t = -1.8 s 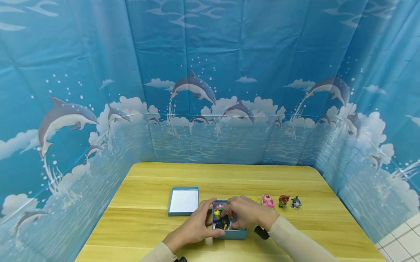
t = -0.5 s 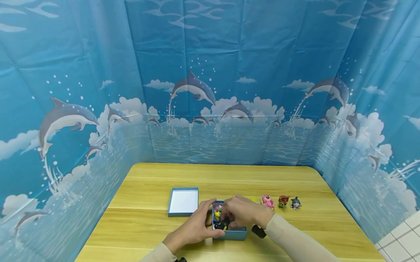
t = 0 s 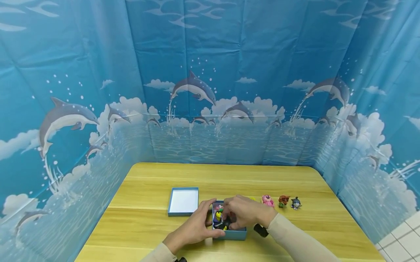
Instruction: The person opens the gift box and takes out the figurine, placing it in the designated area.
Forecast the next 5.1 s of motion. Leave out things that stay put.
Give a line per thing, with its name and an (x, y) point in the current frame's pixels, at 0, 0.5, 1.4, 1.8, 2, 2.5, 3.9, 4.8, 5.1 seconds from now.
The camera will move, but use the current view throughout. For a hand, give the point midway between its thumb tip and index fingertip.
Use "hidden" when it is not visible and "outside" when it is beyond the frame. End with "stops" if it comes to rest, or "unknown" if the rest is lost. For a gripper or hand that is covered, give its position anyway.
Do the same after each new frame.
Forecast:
black cat figurine with yellow feet: (224, 223) (225, 223) (227, 220) (227, 218) (228, 218) (227, 215) (230, 209) (237, 205) (238, 203)
right hand: (232, 224) (234, 223) (236, 219) (237, 218) (237, 217) (236, 215) (235, 210) (237, 205) (239, 204)

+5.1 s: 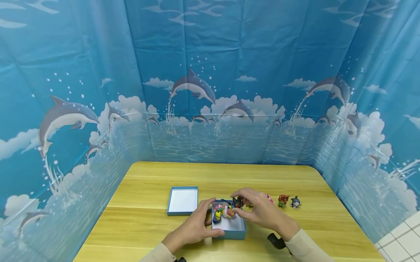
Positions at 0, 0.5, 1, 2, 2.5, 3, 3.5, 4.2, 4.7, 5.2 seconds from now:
black cat figurine with yellow feet: (238, 203) (242, 202) (248, 201) (257, 205) (260, 209) (261, 212) (261, 216) (259, 219) stops
right hand: (238, 204) (241, 203) (250, 202) (259, 207) (263, 212) (263, 215) (264, 217) (261, 221) stops

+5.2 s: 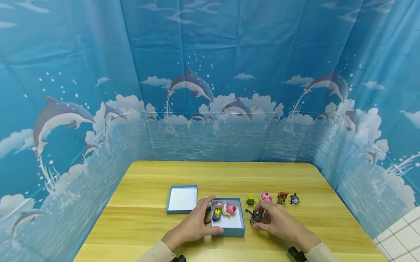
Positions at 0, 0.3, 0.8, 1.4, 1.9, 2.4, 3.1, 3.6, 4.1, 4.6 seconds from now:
right hand: (259, 219) (260, 214) (258, 209) (249, 206) (242, 208) (236, 210) (227, 212) (223, 215) stops

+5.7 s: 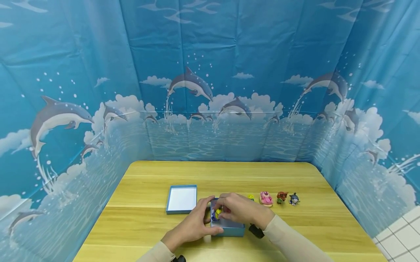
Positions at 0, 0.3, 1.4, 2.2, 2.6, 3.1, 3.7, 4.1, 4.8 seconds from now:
blue and yellow figurine: (217, 214) (218, 214) (223, 212) (225, 213) (226, 212) (228, 211) (232, 209) (235, 207) (241, 205)
right hand: (221, 214) (223, 214) (228, 211) (232, 211) (233, 210) (234, 209) (237, 207) (240, 204) (246, 203)

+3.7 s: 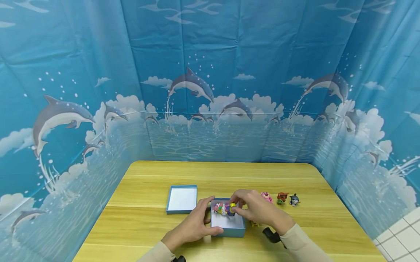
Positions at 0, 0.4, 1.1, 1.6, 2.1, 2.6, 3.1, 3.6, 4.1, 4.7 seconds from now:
blue and yellow figurine: (232, 209) (235, 207) (241, 206) (245, 204) (251, 203) (257, 202) (263, 203) (269, 206) (272, 210) (272, 215)
right hand: (237, 207) (240, 205) (246, 203) (250, 202) (257, 200) (263, 200) (268, 201) (274, 204) (277, 208) (277, 213)

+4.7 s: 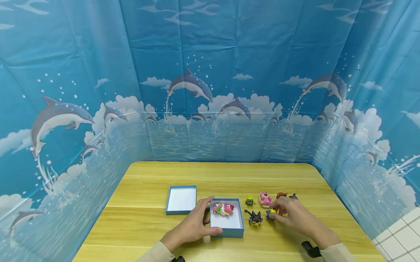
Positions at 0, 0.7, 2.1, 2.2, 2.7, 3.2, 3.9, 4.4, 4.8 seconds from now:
right hand: (276, 213) (275, 218) (275, 219) (275, 218) (273, 212) (267, 208) (250, 205) (237, 207) (232, 212)

